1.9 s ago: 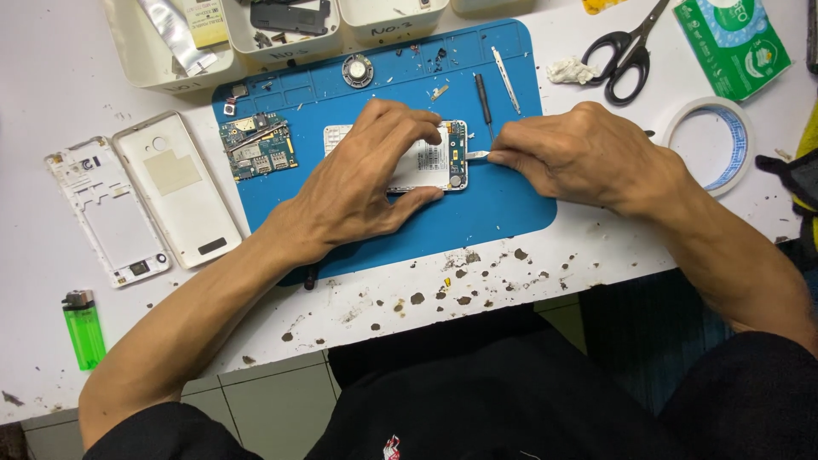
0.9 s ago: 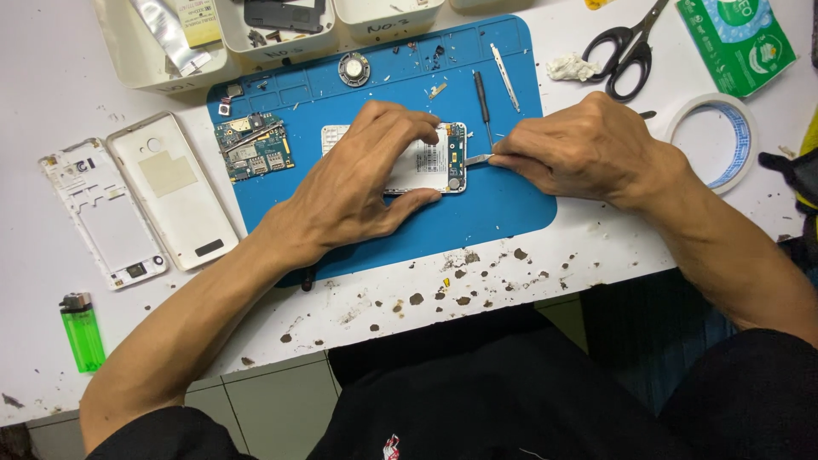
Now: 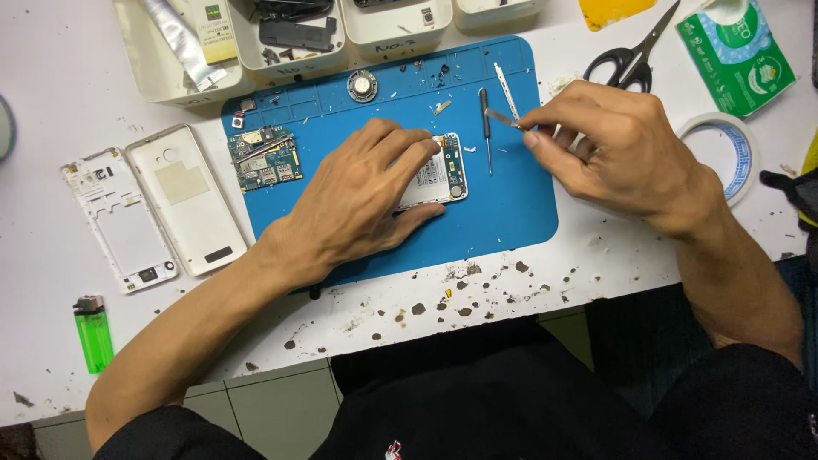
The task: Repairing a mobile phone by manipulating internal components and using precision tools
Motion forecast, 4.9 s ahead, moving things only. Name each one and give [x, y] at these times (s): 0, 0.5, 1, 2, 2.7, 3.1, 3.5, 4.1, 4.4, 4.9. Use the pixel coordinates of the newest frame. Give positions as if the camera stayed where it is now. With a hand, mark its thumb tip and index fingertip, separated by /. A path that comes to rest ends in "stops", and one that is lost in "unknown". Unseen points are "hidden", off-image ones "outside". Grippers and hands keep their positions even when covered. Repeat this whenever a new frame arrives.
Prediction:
white opened phone chassis: [403, 176] [401, 181] [389, 185] [389, 185] [390, 189] [385, 210] [374, 201] [373, 200] stops
thin metal pry tool: [552, 135] [545, 173] [520, 180] stops
black tweezers: [314, 291] [314, 291] [314, 291] [429, 263] [586, 163] [501, 125] [476, 105] [473, 108] [473, 112] [479, 90]
left hand: [446, 211]/[435, 144] [438, 212]/[422, 159] [355, 185]/[347, 160] [435, 245]/[429, 241] [393, 233]/[381, 155] [395, 247]/[362, 187] [386, 237]/[357, 172] [391, 231]/[357, 170] [390, 232]/[356, 171] [382, 229]/[359, 170]
right hand: [526, 141]/[519, 125] [511, 144]/[513, 118] [528, 122]/[534, 108] [436, 316]/[441, 250] [549, 172]/[533, 153] [476, 130]/[467, 103] [447, 124]/[446, 117] [446, 128]/[448, 118] [445, 133]/[445, 123] [461, 114]/[459, 97]

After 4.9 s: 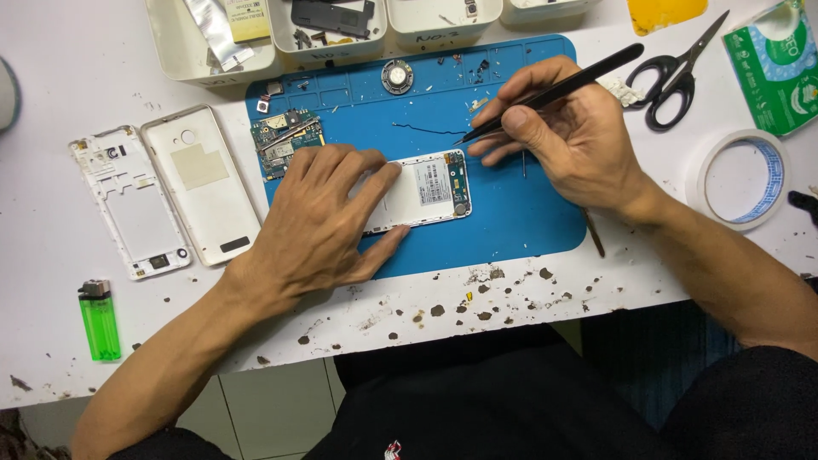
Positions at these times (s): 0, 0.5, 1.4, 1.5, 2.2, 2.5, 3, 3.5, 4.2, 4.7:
black tweezers: [550, 95] [531, 79] [528, 75] [520, 80] [501, 80] [497, 80] [487, 79] stops
left hand: [410, 228]/[390, 166] [398, 227]/[392, 167] [399, 226]/[394, 167] [398, 225]/[392, 167] [400, 227]/[415, 173] [397, 225]/[424, 179] stops
right hand: [507, 115]/[505, 97] [485, 119]/[495, 93] [487, 129]/[487, 90] [483, 134]/[484, 98] [471, 132]/[477, 106] [467, 131]/[475, 106] [461, 128]/[470, 104] [456, 125]/[463, 102] stops

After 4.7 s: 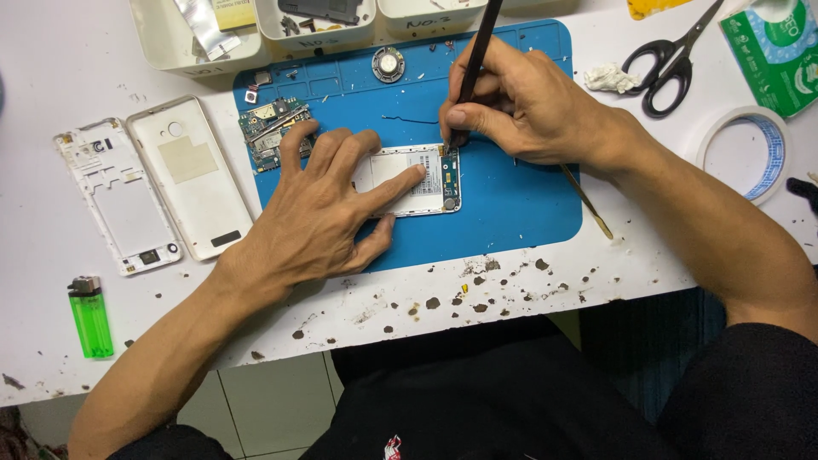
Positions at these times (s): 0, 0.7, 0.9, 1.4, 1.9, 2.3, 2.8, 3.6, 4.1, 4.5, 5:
white opened phone chassis: [392, 181] [393, 182] [391, 182] [388, 188] [397, 205] [408, 205] stops
black tweezers: [476, 61] [483, 61] [495, 57] [647, 120] [647, 102] [574, 112] [497, 122] [452, 136] [445, 147] [456, 161] [456, 170]
left hand: [392, 218]/[417, 168] [393, 219]/[415, 170] [391, 218]/[416, 168] [393, 220]/[394, 135] [386, 195]/[392, 187] [396, 212]/[375, 130] [404, 194]/[372, 138] [383, 193]/[370, 140] stops
right hand: [446, 118]/[454, 94] [452, 120]/[458, 95] [460, 109]/[465, 85] [532, 148]/[539, 123] [553, 140]/[550, 118] [517, 135]/[507, 122] [457, 139]/[453, 124] [424, 147]/[421, 133] [423, 158]/[422, 136] [436, 174]/[430, 151] [440, 177]/[428, 149]

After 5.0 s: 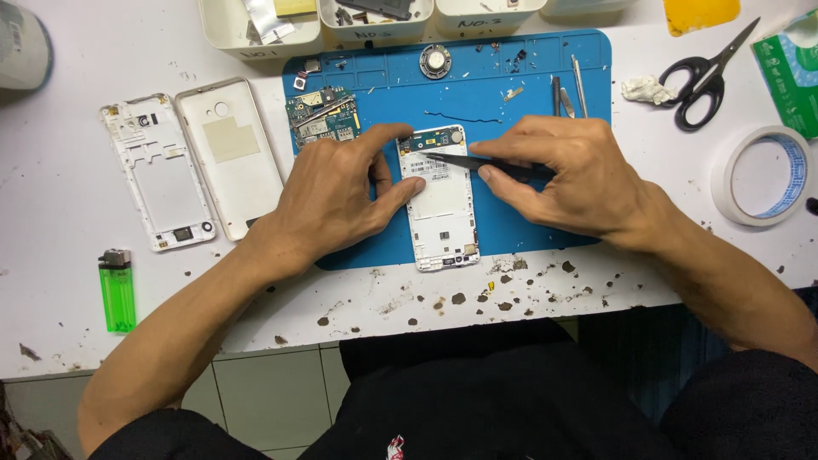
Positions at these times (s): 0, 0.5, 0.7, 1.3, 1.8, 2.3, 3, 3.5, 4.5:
black tweezers: [496, 165] [489, 162] [488, 162] [487, 163] [491, 163] [486, 170] [485, 153] [486, 151] [510, 138]
left hand: [418, 184]/[410, 132] [417, 185]/[409, 133] [417, 185]/[409, 133] [417, 185]/[409, 133] [417, 186]/[409, 132] [418, 185]/[410, 133] [416, 185]/[408, 131] [416, 186]/[410, 133] [420, 191]/[413, 175]
right hand: [479, 171]/[470, 143] [476, 167]/[467, 149] [472, 166]/[466, 149] [473, 167]/[467, 151] [474, 168]/[469, 150] [468, 173]/[462, 153] [474, 153]/[468, 144] [475, 149]/[468, 140] [495, 143]/[496, 132]

